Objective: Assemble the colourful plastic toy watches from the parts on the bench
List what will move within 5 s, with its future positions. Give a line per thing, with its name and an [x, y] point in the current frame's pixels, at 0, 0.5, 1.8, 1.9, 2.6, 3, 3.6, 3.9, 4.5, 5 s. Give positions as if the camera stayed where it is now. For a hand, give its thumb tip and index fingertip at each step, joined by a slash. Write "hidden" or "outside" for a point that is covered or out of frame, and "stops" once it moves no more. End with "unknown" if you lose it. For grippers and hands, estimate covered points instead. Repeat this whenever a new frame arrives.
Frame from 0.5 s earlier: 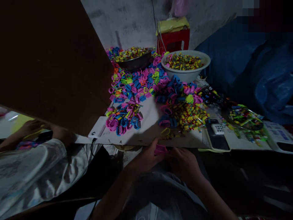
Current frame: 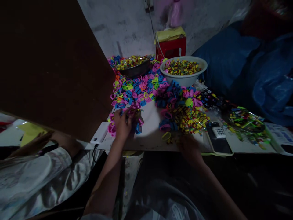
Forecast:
pink toy watch: hidden [164, 129] [169, 150] [170, 150] [166, 156] [171, 158] [169, 150] [168, 154] [167, 157] [162, 160]
left hand: [133, 117]/[131, 111] [161, 126]/[163, 125] [168, 151]/[162, 153] [167, 150]/[162, 153] [171, 159]/[166, 156] [171, 160]/[168, 166] [169, 154]/[165, 144] [173, 161]/[170, 147] [174, 165]/[172, 147] [171, 165]/[172, 158]
right hand: [180, 142]/[180, 141] [181, 145]/[181, 140] [174, 155]/[178, 158] [173, 154]/[177, 158] [170, 159]/[168, 159] [173, 160]/[171, 160] [173, 160]/[168, 156] [182, 159]/[180, 154] [180, 161]/[178, 159] [171, 167]/[172, 168]

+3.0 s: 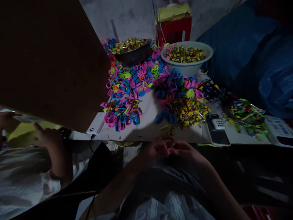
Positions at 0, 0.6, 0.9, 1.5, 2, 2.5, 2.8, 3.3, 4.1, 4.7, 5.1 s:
pink toy watch: [170, 150] [168, 142] [167, 145] [166, 148] [161, 151] [111, 105] hidden hidden hidden hidden hidden
yellow toy watch: [165, 128] [165, 128] [165, 128] [165, 128] [165, 128] [165, 128] [165, 128] [165, 128] [165, 128] [164, 127] [164, 138]
left hand: [171, 152]/[167, 157] [168, 145]/[164, 136] [172, 152]/[169, 139] [173, 156]/[172, 138] [170, 156]/[170, 149] [120, 105]/[111, 97] [158, 138]/[159, 124] [176, 148]/[176, 149] [168, 145]/[171, 139] [164, 131]/[163, 124] [164, 140]/[165, 135]
right hand: [172, 151]/[170, 151] [172, 151]/[167, 147] [182, 150]/[180, 145] [180, 152]/[178, 150] [170, 157]/[171, 159] [178, 143]/[177, 140] [176, 145]/[174, 141] [172, 151]/[170, 147] [186, 145]/[186, 146] [185, 129]/[185, 127] [186, 128]/[185, 127]

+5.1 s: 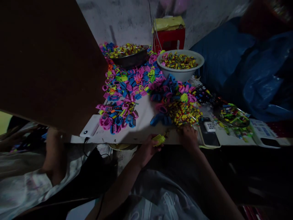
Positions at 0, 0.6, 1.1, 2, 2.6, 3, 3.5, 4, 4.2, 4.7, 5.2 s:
yellow toy watch: [158, 141] [163, 148] [162, 151] [127, 115] [110, 108] stops
blue toy watch: [154, 121] [154, 121] [154, 121] [154, 121] [154, 120] [163, 136] [160, 144] [160, 148] [159, 148] [157, 151] [118, 108]
left hand: [159, 142]/[159, 138] [172, 154]/[169, 142] [170, 156]/[167, 145] [132, 115]/[128, 109] [156, 124]/[154, 119] [163, 138]/[162, 135] [171, 151]/[166, 137] [171, 156]/[167, 139] [171, 157]/[166, 140] [166, 156]/[165, 150] [123, 108]/[116, 101]
right hand: [180, 131]/[179, 130] [176, 152]/[176, 148] [172, 156]/[171, 156] [174, 133]/[174, 129] [178, 136]/[178, 133] [171, 140]/[170, 133] [173, 149]/[172, 143] [175, 152]/[172, 148] [173, 152]/[168, 147] [165, 157]/[165, 156] [181, 130]/[176, 126]

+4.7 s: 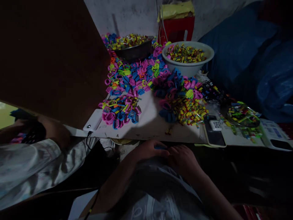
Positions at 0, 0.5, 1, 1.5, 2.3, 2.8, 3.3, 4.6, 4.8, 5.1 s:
blue toy watch: [160, 147] [121, 102] hidden hidden hidden hidden hidden hidden hidden hidden
blue toy watch: [163, 114] [163, 114] [165, 114] [168, 134] [165, 141] [167, 141] [165, 141] hidden hidden hidden
left hand: [169, 153]/[168, 147] [126, 103]/[119, 95] [164, 114]/[164, 111] [169, 138]/[168, 126] [176, 151]/[169, 129] [178, 153]/[171, 129] [176, 148]/[166, 126] [160, 113]/[163, 109] unknown
right hand: [168, 154]/[168, 153] [184, 128]/[180, 123] [182, 136]/[179, 133] [178, 144]/[177, 138] [178, 149]/[176, 146] [181, 148]/[180, 145] [176, 149]/[174, 148] [172, 131]/[171, 131] [183, 131]/[182, 132] [180, 133]/[179, 134]

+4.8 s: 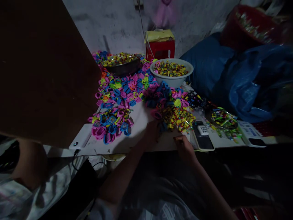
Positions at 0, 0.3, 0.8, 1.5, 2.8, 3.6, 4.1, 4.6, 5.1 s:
blue toy watch: [160, 128] [159, 129] [161, 141] [159, 153] hidden hidden hidden hidden hidden
blue toy watch: hidden [161, 129] [161, 129] [161, 129] hidden [154, 149] [157, 152] [145, 142] hidden
right hand: [175, 140]/[175, 141] [173, 142]/[172, 143] [171, 151]/[171, 147] [173, 156]/[172, 154] [181, 135]/[181, 132] [169, 151]/[167, 148] [169, 155]/[167, 154] [160, 151]/[160, 145] [161, 139]/[159, 138]

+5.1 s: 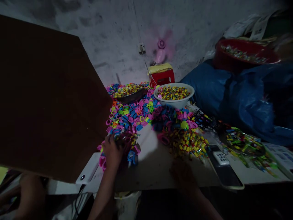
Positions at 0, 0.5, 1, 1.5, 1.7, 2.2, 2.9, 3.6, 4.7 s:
handful of colourful watch bands: hidden [146, 113] [158, 134] [161, 144] [163, 149] [164, 156] [160, 161] stops
pink toy watch: hidden hidden hidden hidden hidden [160, 158] [170, 200] [171, 204] [117, 147]
left hand: [121, 141]/[117, 133] [149, 115]/[145, 114] [154, 122]/[154, 120] unknown
right hand: [173, 170]/[171, 169] [172, 166]/[171, 159] [172, 167]/[172, 160] [176, 167]/[172, 166] [176, 169]/[173, 169] [190, 170]/[188, 167] [189, 204]/[185, 197] [190, 214]/[184, 209] [192, 170]/[191, 157]

